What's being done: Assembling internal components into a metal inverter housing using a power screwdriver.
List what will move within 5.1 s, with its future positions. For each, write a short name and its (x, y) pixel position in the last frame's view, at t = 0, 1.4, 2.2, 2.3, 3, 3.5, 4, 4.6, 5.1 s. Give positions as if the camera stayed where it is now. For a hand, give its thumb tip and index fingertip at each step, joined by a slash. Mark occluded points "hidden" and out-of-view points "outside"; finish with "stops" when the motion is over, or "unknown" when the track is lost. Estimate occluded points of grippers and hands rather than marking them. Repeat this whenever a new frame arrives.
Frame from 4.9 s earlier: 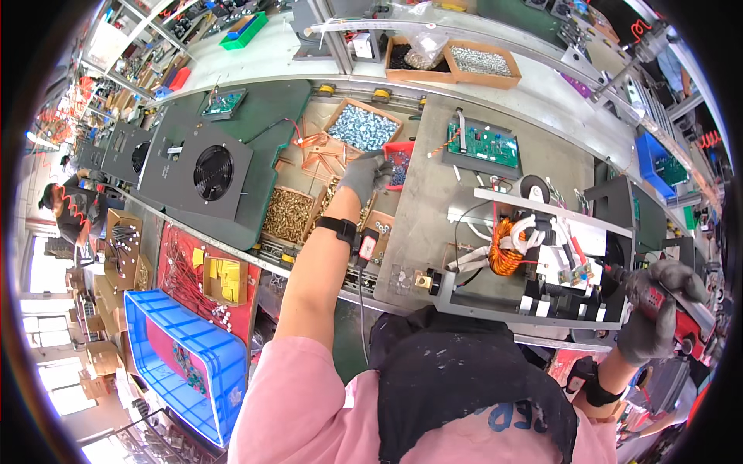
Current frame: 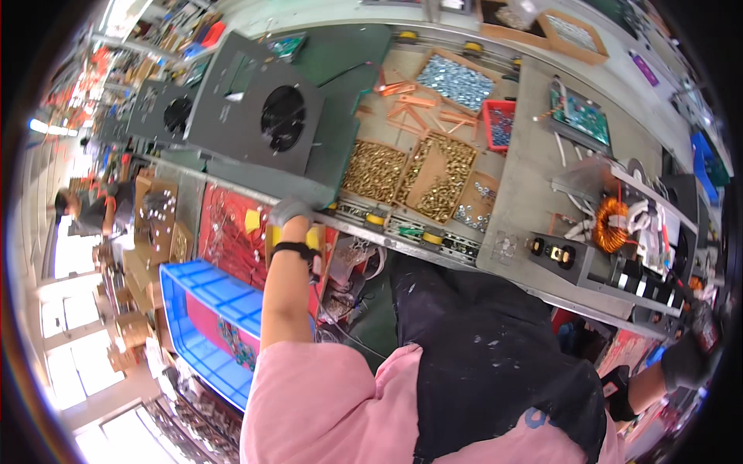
red pneumatic screwdriver: hidden hidden (722, 246) (722, 246) (723, 242) hidden hidden hidden (719, 278)
left hand: (305, 212)/(296, 209) (669, 241)/(667, 224) (665, 240)/(661, 235) (664, 240)/(659, 237) (667, 245)/(663, 241) (692, 228)/(688, 236) (692, 230)/(690, 245) (698, 233)/(686, 252) (671, 224)/(660, 232)

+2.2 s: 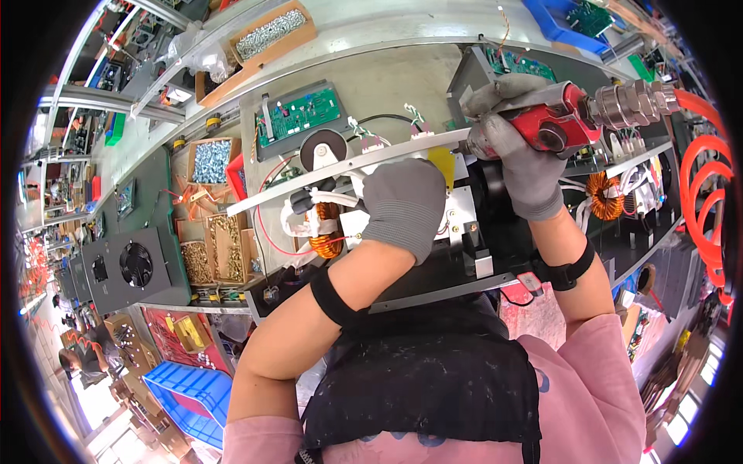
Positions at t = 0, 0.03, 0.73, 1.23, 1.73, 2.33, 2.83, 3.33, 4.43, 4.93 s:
red pneumatic screwdriver: (546, 125) (547, 126) (540, 117) (616, 232) (611, 243) (609, 231) (555, 205) (537, 225) (523, 233) (509, 245)
yellow insulating plate: (441, 166) (443, 167) (462, 177) (459, 182) stops
left hand: (431, 187)/(422, 185) (428, 190)/(420, 189) (442, 190)/(434, 188) (444, 148)/(457, 161) (447, 150)/(466, 173) (456, 149)/(463, 188) (406, 169)/(402, 188) (412, 182)/(403, 207) (434, 318)/(421, 310) (437, 316)/(424, 308)
right hand: (489, 119)/(504, 83) (490, 121)/(505, 85) (478, 121)/(490, 88) (625, 240)/(651, 162) (617, 248)/(651, 176) (626, 239)/(645, 153) (514, 194)/(538, 148) (501, 207)/(526, 169) (518, 225)/(545, 180) (458, 231)/(474, 184)

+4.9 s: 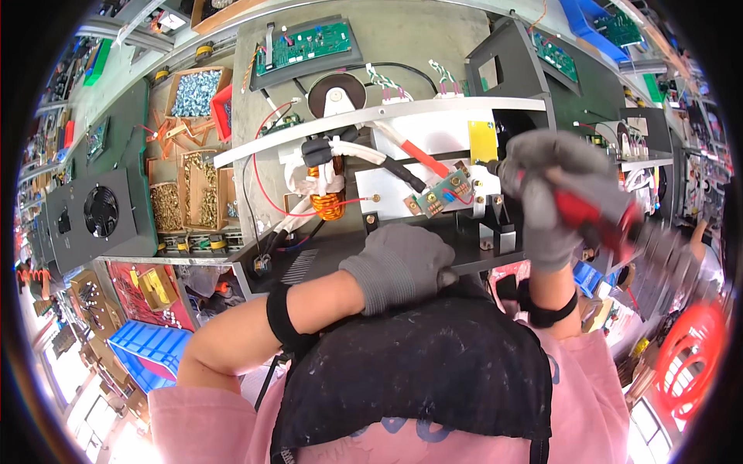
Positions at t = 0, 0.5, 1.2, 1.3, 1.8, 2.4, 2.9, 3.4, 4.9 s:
red pneumatic screwdriver: (576, 206) (579, 196) (615, 247) (616, 259) (615, 283) (606, 276) (605, 277) (578, 214) (638, 227)
left hand: (451, 278)/(434, 268) (450, 278)/(431, 269) (466, 178)/(468, 196) (472, 171)/(479, 179) (452, 149)/(465, 179) (469, 150)/(470, 187) (468, 146)/(471, 182) (457, 207)/(448, 248) (468, 127)/(473, 152)
right hand: (520, 183)/(551, 137) (536, 166)/(576, 142) (647, 274)/(665, 217) (641, 289)/(670, 232) (624, 316)/(673, 264) (599, 295)/(638, 256) (594, 297)/(632, 259) (565, 200)/(604, 169) (646, 238)/(674, 183)

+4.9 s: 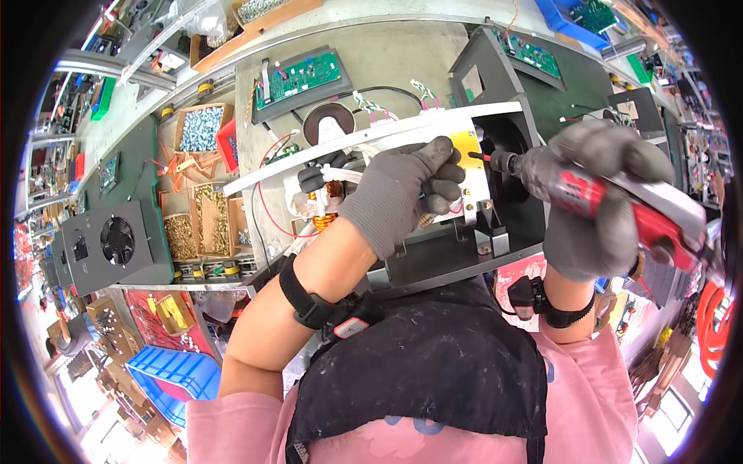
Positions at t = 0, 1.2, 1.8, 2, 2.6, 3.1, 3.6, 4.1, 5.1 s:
red pneumatic screwdriver: (604, 197) (548, 108) (530, 93) (524, 91) (605, 205) (592, 200) (567, 160) (562, 157) (558, 111)
left hand: (443, 137)/(454, 161) (413, 137)/(448, 207) (433, 176)/(445, 173) (431, 182)/(433, 197) (424, 140)/(438, 175) (425, 139)/(458, 197) (430, 148)/(451, 206) (438, 152)/(452, 213) (439, 155)/(453, 213)
right hand: (615, 207)/(634, 143) (513, 95)/(523, 60) (475, 93)/(486, 70) (470, 90)/(478, 68) (622, 225)/(639, 138) (594, 205)/(610, 133) (523, 145)/(544, 120) (509, 144)/(527, 126) (526, 101)/(538, 68)

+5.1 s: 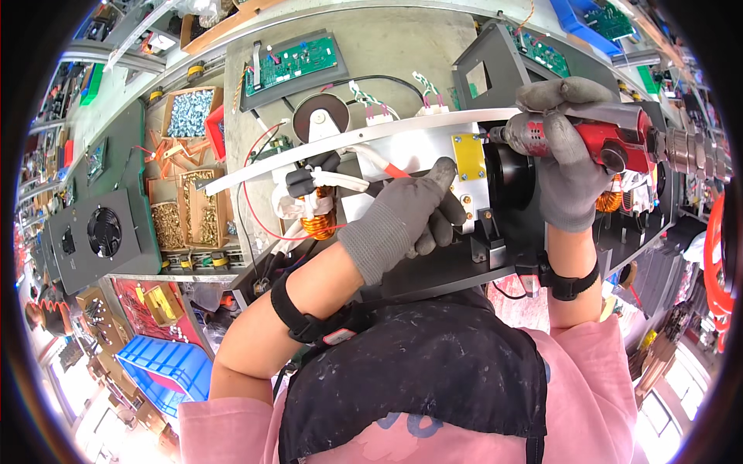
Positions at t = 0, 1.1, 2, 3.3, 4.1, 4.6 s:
red pneumatic screwdriver: (583, 137) (585, 157) (565, 178) (527, 307) (511, 314) (504, 319)
open inverter housing with copper coil: (395, 206) (395, 206) (395, 206) (380, 210) (390, 206) (392, 204)
grey conveyor pallet: (390, 45) (390, 45) (390, 45) (375, 56) (386, 53) (375, 52)
left hand: (444, 162)/(453, 224) (450, 165)/(453, 224) (452, 162)/(458, 221) (265, 180)/(253, 133) (340, 162)/(328, 137) (210, 180)/(208, 175)
right hand: (549, 120)/(568, 86) (558, 145)/(577, 105) (527, 162)/(557, 141) (504, 309)/(522, 306) (526, 317)/(543, 316) (283, 317)/(285, 301)

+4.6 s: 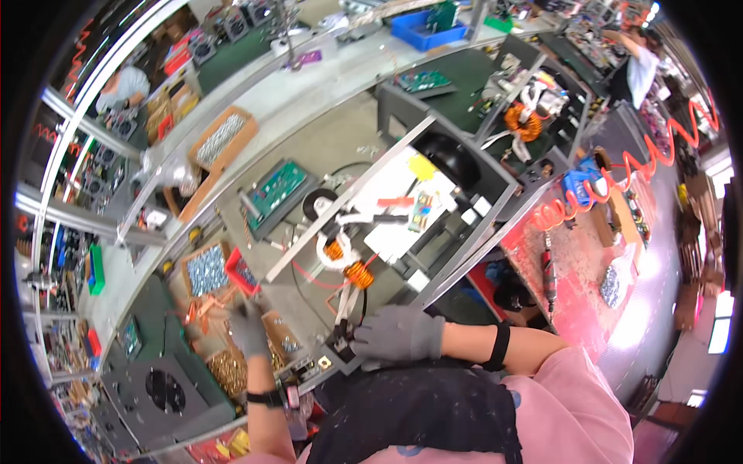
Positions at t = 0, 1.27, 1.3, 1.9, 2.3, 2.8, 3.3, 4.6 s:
open inverter housing with copper coil: (392, 226) (490, 150) (492, 149) (504, 143) (508, 147) (507, 146) (505, 133) (505, 133)
grey conveyor pallet: (325, 148) (408, 184) (410, 181) (424, 170) (423, 174) (426, 180) (420, 164) (420, 164)
cardboard tray of brass bolts: hidden (308, 257) (308, 257) (305, 254) (304, 274) stops
flat copper strip: hidden (279, 279) (279, 279) (279, 279) (260, 300) (274, 294) (264, 289) (238, 406)
left hand: (254, 303)/(249, 304) (367, 306)/(363, 303) (356, 308)/(354, 305) (311, 272)/(311, 266) (284, 289)/(284, 283) (271, 301)/(265, 296) (269, 296)/(259, 293) (239, 406)/(238, 409)
right hand: (367, 360)/(362, 345) (493, 238)/(495, 209) (497, 233)/(499, 205) (520, 210)/(521, 187) (520, 210)/(523, 187) (514, 212)/(515, 192) (563, 212)/(574, 199) (534, 210)/(531, 205)

